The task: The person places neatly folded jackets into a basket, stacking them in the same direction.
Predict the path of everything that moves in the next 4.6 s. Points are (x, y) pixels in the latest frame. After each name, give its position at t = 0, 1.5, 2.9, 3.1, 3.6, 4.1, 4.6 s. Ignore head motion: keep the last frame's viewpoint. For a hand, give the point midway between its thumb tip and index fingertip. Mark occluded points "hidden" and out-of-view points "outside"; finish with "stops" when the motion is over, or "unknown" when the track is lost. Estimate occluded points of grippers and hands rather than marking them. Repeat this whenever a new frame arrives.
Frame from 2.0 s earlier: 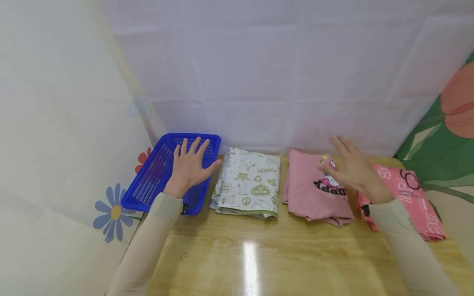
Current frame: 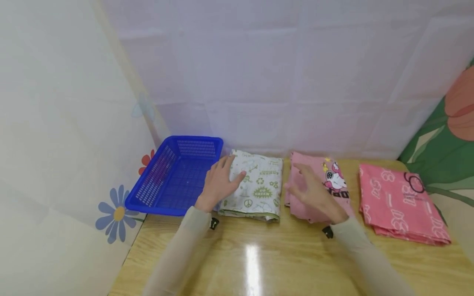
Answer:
left hand: (232, 163) (234, 171) (227, 172) (228, 173) (229, 173) (230, 169) (227, 163)
right hand: (281, 174) (266, 182) (258, 184) (258, 184) (261, 185) (262, 181) (264, 171)

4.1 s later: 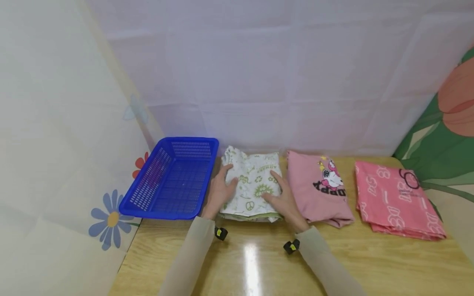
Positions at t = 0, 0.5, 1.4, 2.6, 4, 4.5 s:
folded white jacket with green print: (250, 184) (249, 178) (231, 171) (195, 166) (176, 173) (171, 177)
left hand: (227, 170) (223, 164) (200, 156) (164, 149) (148, 157) (145, 163)
right hand: (259, 182) (261, 171) (243, 164) (208, 159) (187, 168) (180, 174)

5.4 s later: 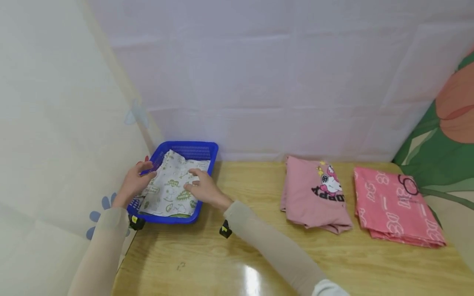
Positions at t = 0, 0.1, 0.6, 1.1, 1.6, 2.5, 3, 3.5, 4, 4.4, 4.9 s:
left hand: (146, 167) (146, 166) (156, 162) (169, 160) (184, 161) (209, 162) (226, 164) (244, 166) (259, 172) (268, 177) (275, 182)
right hand: (177, 177) (178, 176) (192, 174) (219, 165) (240, 163) (265, 166) (281, 166) (294, 170) (309, 172) (317, 175) (324, 180)

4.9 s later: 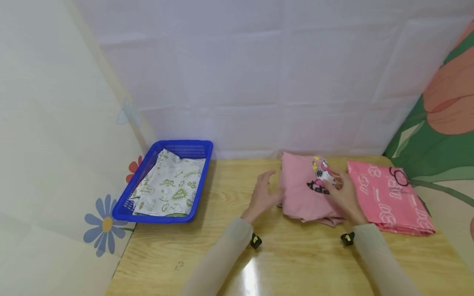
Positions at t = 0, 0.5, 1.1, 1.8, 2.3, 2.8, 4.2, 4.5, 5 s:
folded light pink jacket with cartoon print: (311, 188) (311, 188) (309, 189) (308, 190) (307, 190) (304, 187) (286, 178) (281, 176) (272, 173)
left hand: (272, 179) (280, 182) (285, 182) (284, 182) (283, 182) (279, 179) (259, 171) (254, 168) (244, 164)
right hand: (319, 175) (319, 180) (317, 183) (318, 184) (317, 182) (314, 179) (297, 170) (292, 168) (284, 164)

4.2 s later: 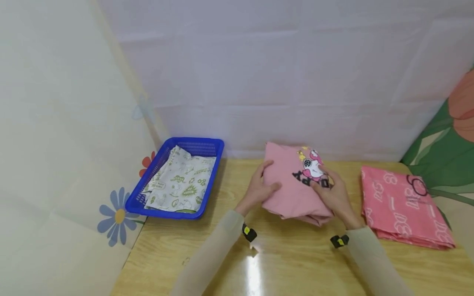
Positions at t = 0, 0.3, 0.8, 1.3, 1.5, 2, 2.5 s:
folded light pink jacket with cartoon print: (296, 181) (291, 178) (282, 174) (270, 171) (264, 169) (248, 165) (227, 163)
left hand: (268, 172) (263, 169) (254, 164) (242, 160) (236, 158) (220, 153) (200, 150)
right hand: (308, 173) (303, 171) (295, 166) (285, 163) (280, 161) (264, 158) (243, 155)

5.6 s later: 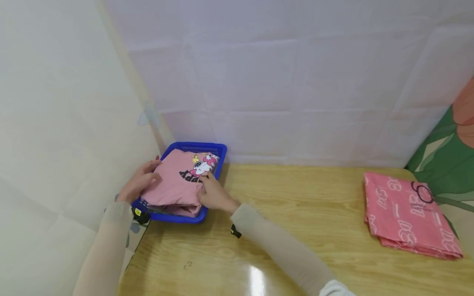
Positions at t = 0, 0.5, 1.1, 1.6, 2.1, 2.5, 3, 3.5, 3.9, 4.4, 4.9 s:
left hand: (153, 169) (155, 172) (161, 165) (173, 163) (187, 157) (196, 158) (212, 158) (225, 163) (237, 164) (268, 168) (297, 170)
right hand: (190, 185) (188, 190) (192, 183) (207, 176) (227, 171) (246, 168) (263, 166) (286, 166) (305, 166) (329, 167) (349, 174)

